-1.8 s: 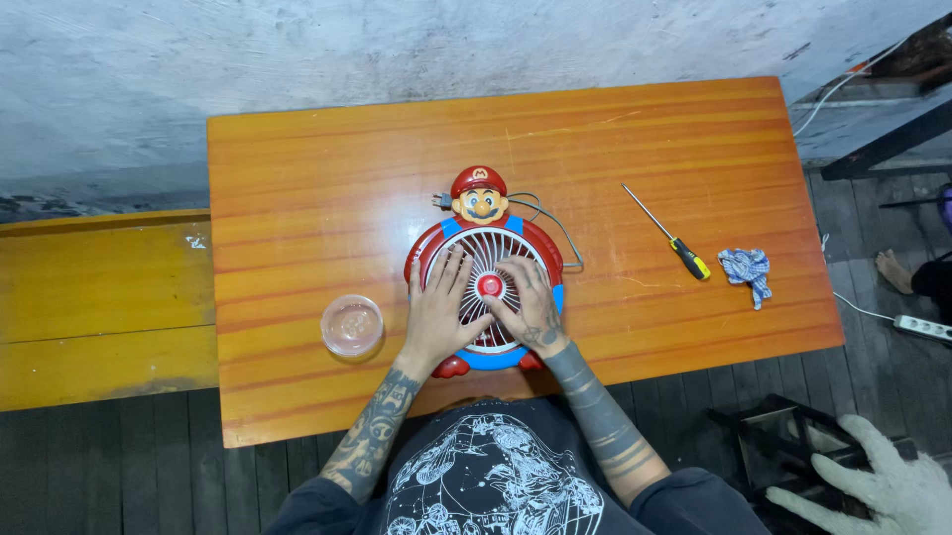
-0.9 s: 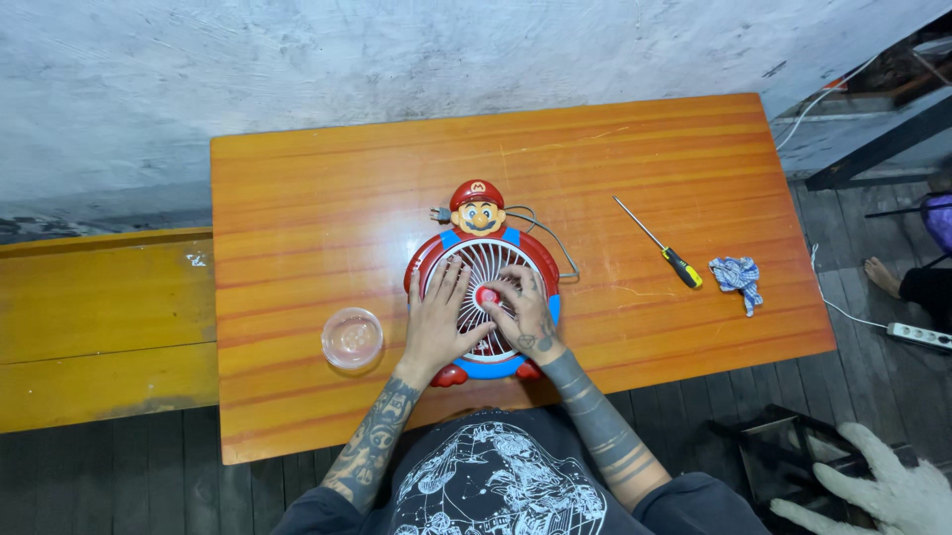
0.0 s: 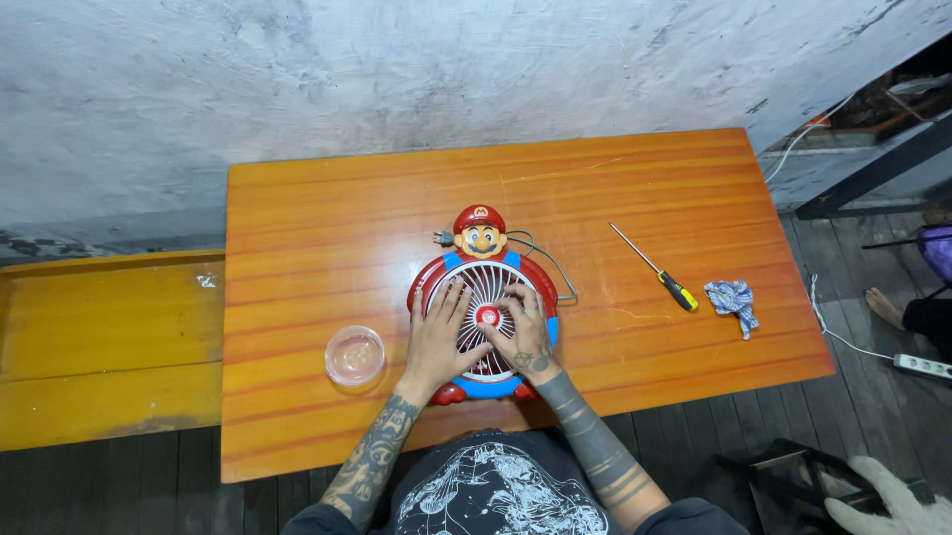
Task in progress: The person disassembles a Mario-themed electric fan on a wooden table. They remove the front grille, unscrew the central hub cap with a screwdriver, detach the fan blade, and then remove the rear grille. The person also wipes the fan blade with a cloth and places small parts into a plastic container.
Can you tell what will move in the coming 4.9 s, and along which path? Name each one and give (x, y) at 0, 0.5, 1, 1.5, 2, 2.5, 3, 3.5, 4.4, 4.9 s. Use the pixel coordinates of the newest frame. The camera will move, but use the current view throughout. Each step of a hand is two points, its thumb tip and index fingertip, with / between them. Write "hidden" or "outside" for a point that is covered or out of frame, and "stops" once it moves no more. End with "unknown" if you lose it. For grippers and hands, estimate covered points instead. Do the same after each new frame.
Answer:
right hand: (482, 325)/(495, 304) (483, 330)/(490, 305) (486, 332)/(483, 307) (489, 330)/(482, 307) (488, 334)/(478, 306) (483, 329)/(472, 303) (478, 325)/(467, 302) (478, 331)/(471, 306) (470, 324)/(479, 297) (476, 327)/(467, 313)

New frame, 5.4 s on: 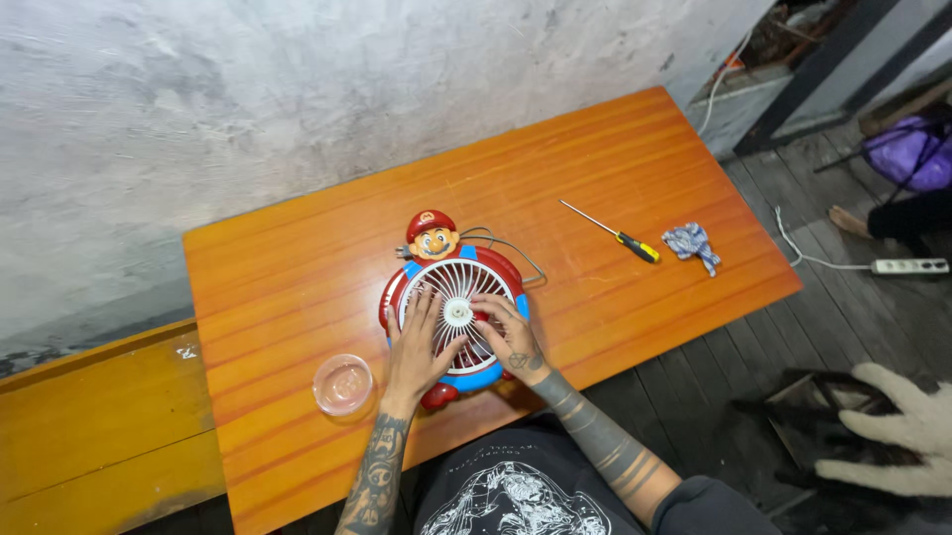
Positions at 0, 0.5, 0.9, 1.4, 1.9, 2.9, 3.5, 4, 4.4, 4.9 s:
red round hub cap: (480, 315) (529, 311) (603, 304) (606, 315) (512, 376) (292, 377) (308, 370) stops
yellow and black screwdriver: (617, 235) (617, 235) (617, 235) (617, 235) (617, 235) (617, 235) (617, 235) (617, 235) (617, 235) (677, 235)
clear plastic container: (342, 385) (342, 385) (342, 385) (342, 385) (342, 385) (363, 384) (344, 386) (361, 368) stops
left hand: (465, 339)/(435, 293) (491, 337)/(466, 295) (610, 328)/(598, 291) (612, 333)/(596, 309) (522, 393)/(500, 364) (304, 388)/(287, 369) (305, 395)/(282, 380) (315, 400)/(297, 377) (490, 335)/(482, 311) (679, 309)/(674, 274)
right hand: (480, 325)/(472, 309) (538, 305)/(527, 297) (614, 299)/(595, 291) (614, 309)/(589, 301) (521, 379)/(507, 356) (378, 399)/(392, 355) (372, 400)/(368, 357) (394, 417)/(390, 368) (547, 334)/(544, 316) (688, 259)/(692, 247)

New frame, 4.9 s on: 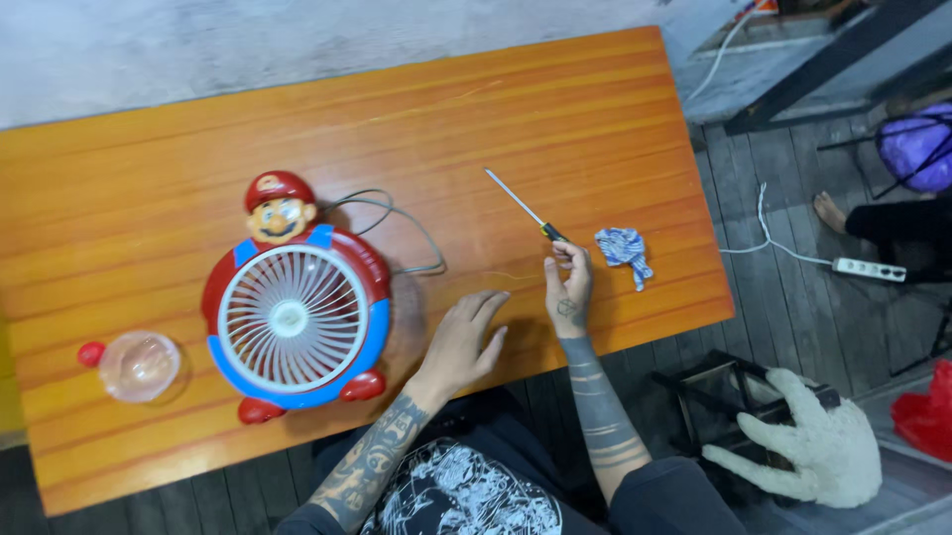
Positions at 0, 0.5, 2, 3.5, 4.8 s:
yellow and black screwdriver: (544, 226) (526, 226) (286, 295) (263, 324) (266, 344)
left hand: (501, 334)/(503, 294) (504, 326)/(496, 282) (322, 317)/(296, 305) (321, 321)/(300, 314) (320, 318)/(300, 312)
right hand: (549, 257)/(556, 244) (543, 260)/(556, 242) (289, 308)/(275, 287) (250, 329)/(264, 304) (247, 353)/(253, 323)

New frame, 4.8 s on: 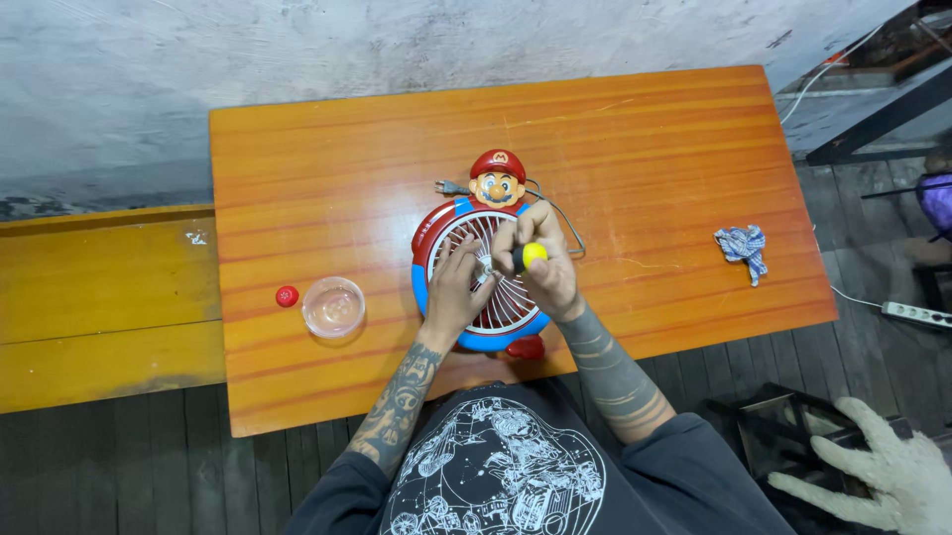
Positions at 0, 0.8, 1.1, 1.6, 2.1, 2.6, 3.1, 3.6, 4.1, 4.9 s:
yellow and black screwdriver: (522, 259) (505, 254) (504, 249) (513, 249) (513, 251) (516, 250) (513, 247) (520, 246) (518, 246) (555, 252)
right hand: (537, 252)/(518, 239) (530, 240)/(496, 240) (534, 237)/(497, 256) (547, 227)/(506, 246) (543, 233)/(508, 229) (538, 249)/(517, 229) (545, 241)/(523, 237) (566, 222)/(525, 249) (553, 244)/(520, 235) (597, 261)/(579, 224)

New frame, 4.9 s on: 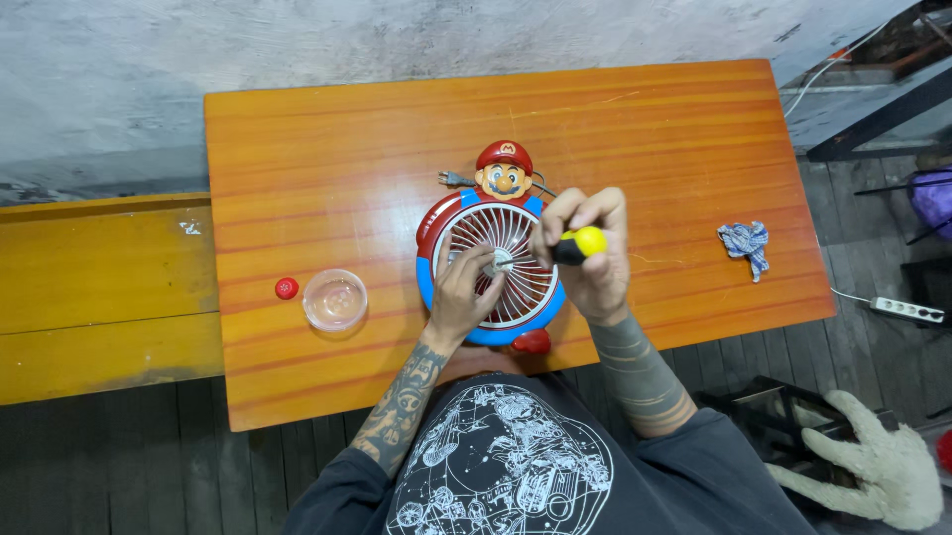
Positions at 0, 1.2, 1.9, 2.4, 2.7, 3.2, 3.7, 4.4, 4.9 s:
yellow and black screwdriver: (559, 253) (676, 241) (591, 259) (602, 249) stops
small white plastic hub retainer: (495, 263) (624, 263) (623, 272) (621, 281) (614, 283) (625, 282) (627, 282) (633, 286) (622, 301)
left hand: (502, 273)/(491, 258) (603, 281)/(593, 261) (605, 287)/(594, 269) (602, 294)/(594, 273) (605, 296)/(600, 275) (617, 296)/(614, 273) (621, 295)/(617, 272) (576, 278)/(597, 262) (579, 276)/(610, 267)
right hand: (601, 262)/(582, 222) (717, 244)/(734, 226) (608, 293)/(614, 274) (603, 273)/(595, 262) (604, 279)/(584, 280) (609, 279)/(595, 279) (615, 274)/(601, 276) (622, 297)/(619, 280) (616, 310)/(620, 298)

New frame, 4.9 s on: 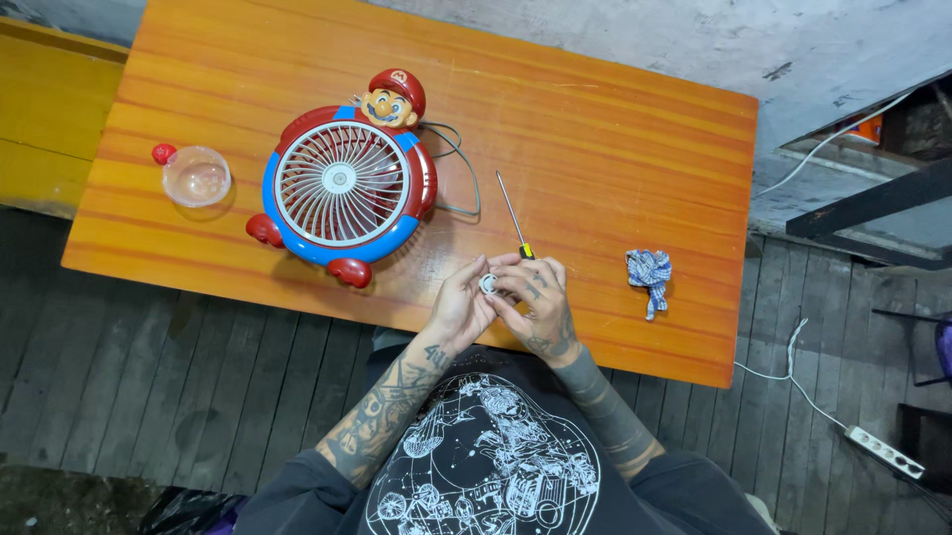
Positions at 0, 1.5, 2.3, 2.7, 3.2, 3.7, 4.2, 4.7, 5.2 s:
small white plastic hub retainer: (488, 284) (497, 283) (526, 273) (528, 279) (529, 260) (503, 284) (395, 280) (261, 255) (206, 225)
small metal screw: hidden hidden hidden hidden (478, 264) (450, 262) (326, 241) (198, 199) hidden
left hand: (479, 256)/(515, 258) (493, 265)/(527, 257) (503, 275)/(522, 267) (510, 282)/(525, 276) (486, 267)/(504, 273) (446, 262)/(459, 285) (320, 248)/(340, 270) (200, 205)/(216, 221) (230, 222)/(237, 211)
right hand: (490, 296)/(494, 283) (500, 298)/(502, 284) (522, 288)/(536, 274) (524, 292)/(535, 280) (530, 276)/(541, 259) (506, 291)/(507, 271) (404, 288)/(399, 266) (267, 266)/(268, 245) (204, 237)/(211, 214)

